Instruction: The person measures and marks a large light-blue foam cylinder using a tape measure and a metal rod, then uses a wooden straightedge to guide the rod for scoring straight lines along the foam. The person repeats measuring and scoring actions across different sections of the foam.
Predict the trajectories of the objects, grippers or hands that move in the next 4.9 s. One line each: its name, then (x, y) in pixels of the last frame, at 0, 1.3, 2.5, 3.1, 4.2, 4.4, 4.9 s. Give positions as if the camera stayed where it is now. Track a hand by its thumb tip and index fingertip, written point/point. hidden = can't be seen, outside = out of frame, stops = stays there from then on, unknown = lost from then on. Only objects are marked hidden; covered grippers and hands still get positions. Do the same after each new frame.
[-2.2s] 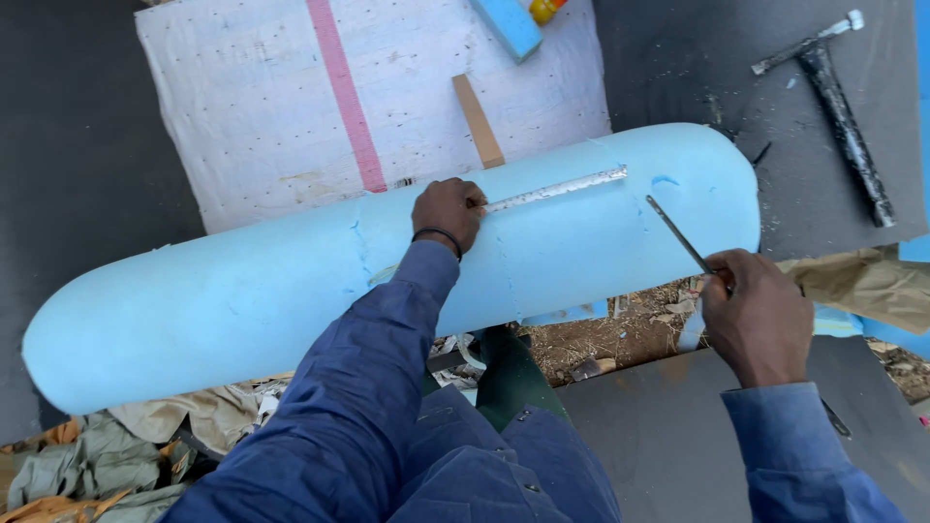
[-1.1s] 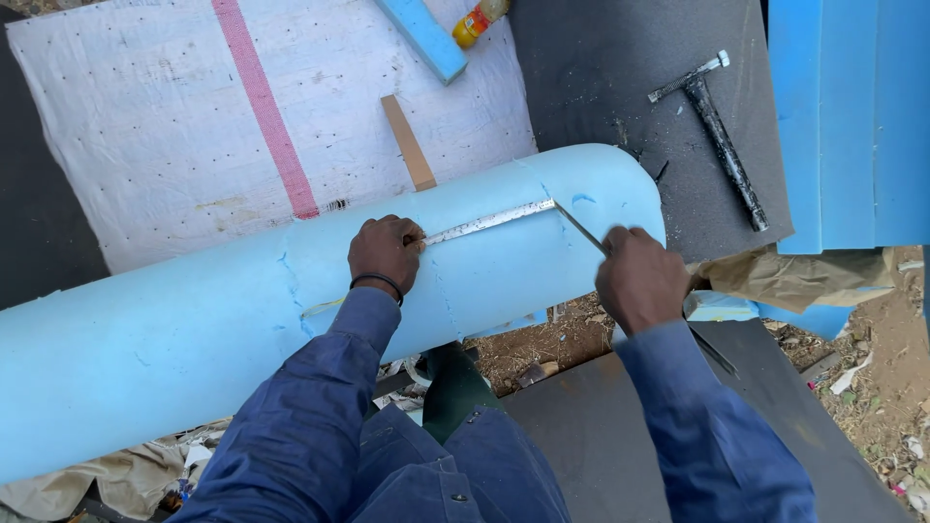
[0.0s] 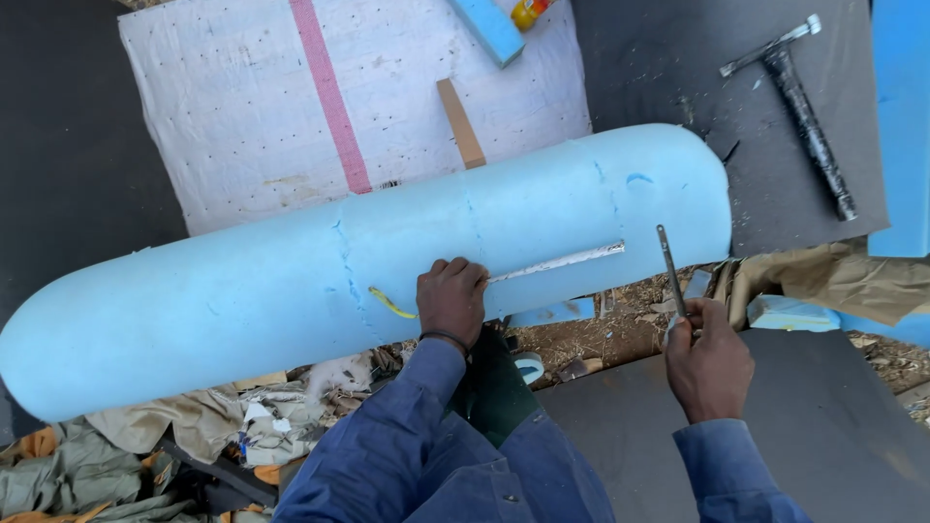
yellow tape measure: (530, 269) (527, 264) (534, 301) (536, 298) (530, 302) stops
thin dark metal blade: (679, 298) (660, 305) (660, 347) (650, 335) (635, 330) (635, 334) (629, 325)
left hand: (485, 280)/(485, 276) (488, 282)/(486, 272) (498, 311)/(494, 309) (496, 312)/(493, 305) (491, 313)/(487, 306) stops
right hand: (683, 322)/(690, 308) (662, 328)/(669, 314) (655, 371)/(652, 380) (642, 356)/(654, 346) (636, 348)/(639, 340) (634, 349)/(636, 350) (629, 341)/(631, 339)

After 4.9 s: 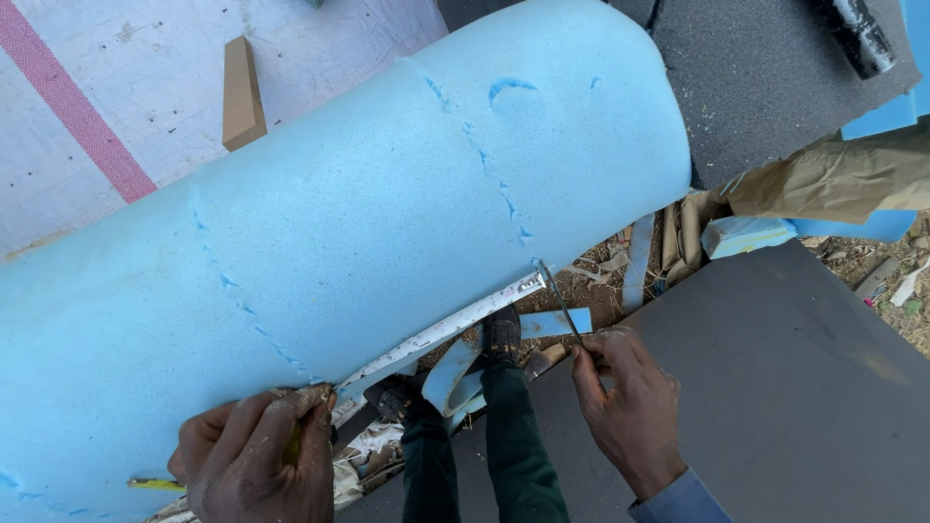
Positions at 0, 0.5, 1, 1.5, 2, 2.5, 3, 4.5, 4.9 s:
yellow tape measure: (395, 357) (394, 357) (396, 355) (339, 374) outside outside outside outside outside
thin dark metal blade: (574, 331) (564, 326) (556, 324) (562, 352) (285, 318) (302, 211) (282, 235) outside outside
left hand: (318, 391)/(317, 396) (319, 392)/(315, 396) (321, 390)/(314, 400) (262, 438)/(262, 421) outside outside outside outside outside
right hand: (581, 356)/(583, 352) (567, 344)/(572, 346) (554, 343)/(563, 345) (548, 390)/(543, 386) (257, 247)/(239, 289) (299, 179)/(277, 233) (281, 244)/(287, 292) outside outside

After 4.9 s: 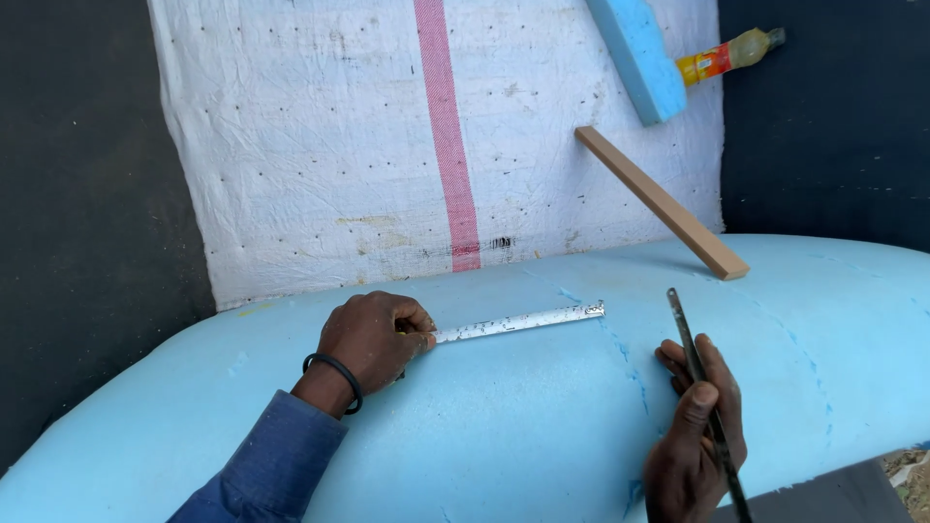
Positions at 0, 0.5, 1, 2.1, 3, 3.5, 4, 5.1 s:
yellow tape measure: (487, 328) (476, 340) (483, 335) (486, 336) (483, 331) (455, 275) (432, 266) (437, 279)
thin dark metal blade: (708, 404) (725, 371) (619, 353) (486, 379) (489, 411) (462, 358) (501, 414) (512, 306)
left hand: (428, 340)/(429, 341) (418, 348)/(418, 349) (426, 351)/(429, 349) (432, 352)/(436, 354) (429, 353)/(436, 353) (414, 318)/(413, 318) (390, 310)/(390, 310) (403, 288)/(404, 284)
right hand: (719, 388)/(714, 342) (737, 380)/(730, 337) (658, 356)/(598, 356) (501, 391)/(492, 367) (495, 404)/(492, 425) (483, 368)/(465, 351) (525, 428)/(512, 399) (510, 309)/(508, 295)

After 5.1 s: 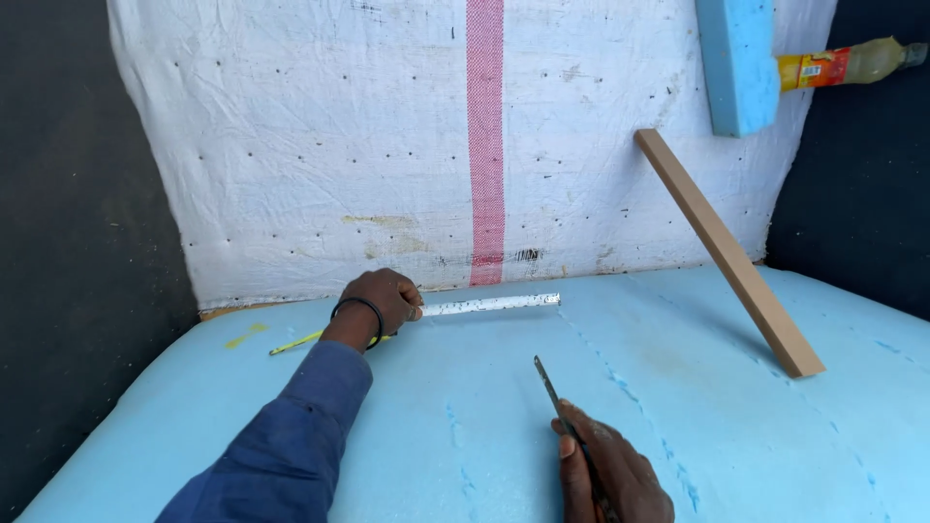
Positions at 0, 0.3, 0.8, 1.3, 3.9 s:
yellow tape measure: (458, 307) (459, 309) (468, 315) (347, 283) (302, 248)
thin dark metal blade: (568, 427) (565, 414) (570, 401) (817, 218) hidden
wooden straightedge: (728, 251) (728, 251) (728, 251) (728, 251) (409, 409)
left hand: (419, 316)/(420, 309) (425, 318)/(427, 311) (423, 328)/(424, 321) (351, 275)/(365, 276) (423, 301)/(377, 279)
right hand: (567, 436)/(562, 405) (569, 432)/(565, 395) (574, 407)/(568, 386) (803, 273)/(812, 251) unknown

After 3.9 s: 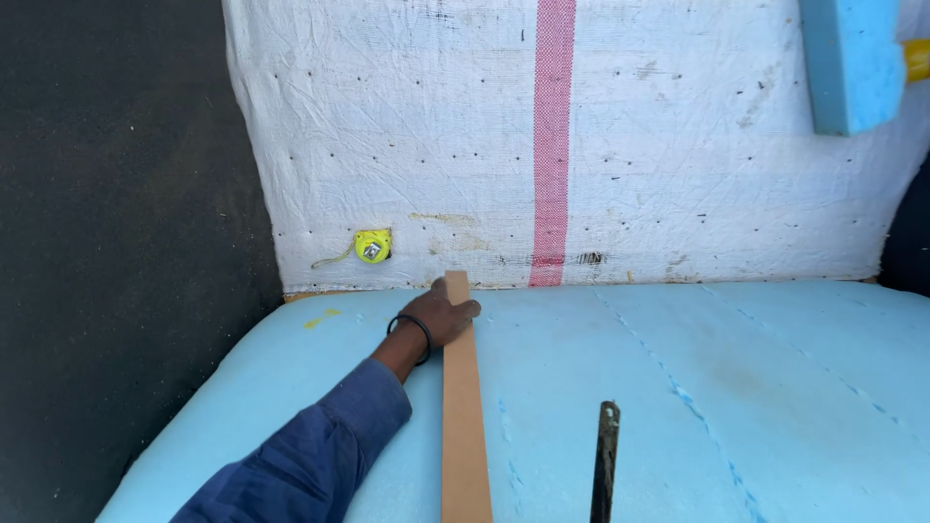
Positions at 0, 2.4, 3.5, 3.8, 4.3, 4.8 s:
thin dark metal blade: hidden (578, 456) (515, 260) (511, 261) (613, 375) (682, 507)
wooden straightedge: (464, 404) (482, 380) (486, 369) (488, 372) (489, 399) (498, 410)
left hand: (482, 300)/(439, 277) (491, 380)/(476, 312) (487, 373)/(475, 311) (486, 373)/(475, 312) (487, 384)/(473, 316) (495, 392)/(486, 320)

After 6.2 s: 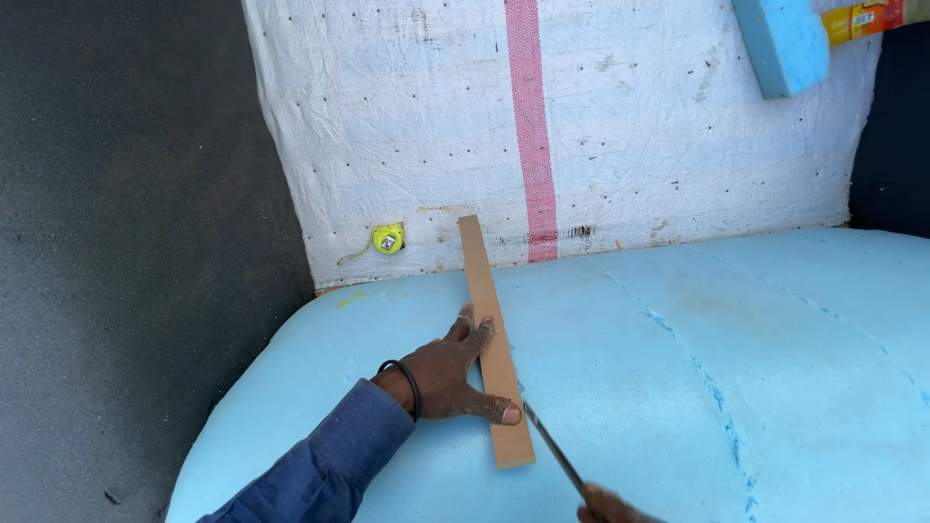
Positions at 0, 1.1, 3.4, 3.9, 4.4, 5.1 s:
thin dark metal blade: (567, 465) hidden hidden hidden (377, 407) (365, 377)
wooden straightedge: (493, 343) (494, 328) (367, 378) (352, 380) (348, 377) (346, 352)
left hand: (521, 419)/(488, 322) (520, 406)/(483, 309) (364, 338)/(370, 308) (352, 348)/(363, 310) (358, 332)/(366, 304) (367, 321)/(370, 294)
right hand: outside/(581, 474) (669, 473)/(649, 501) unknown

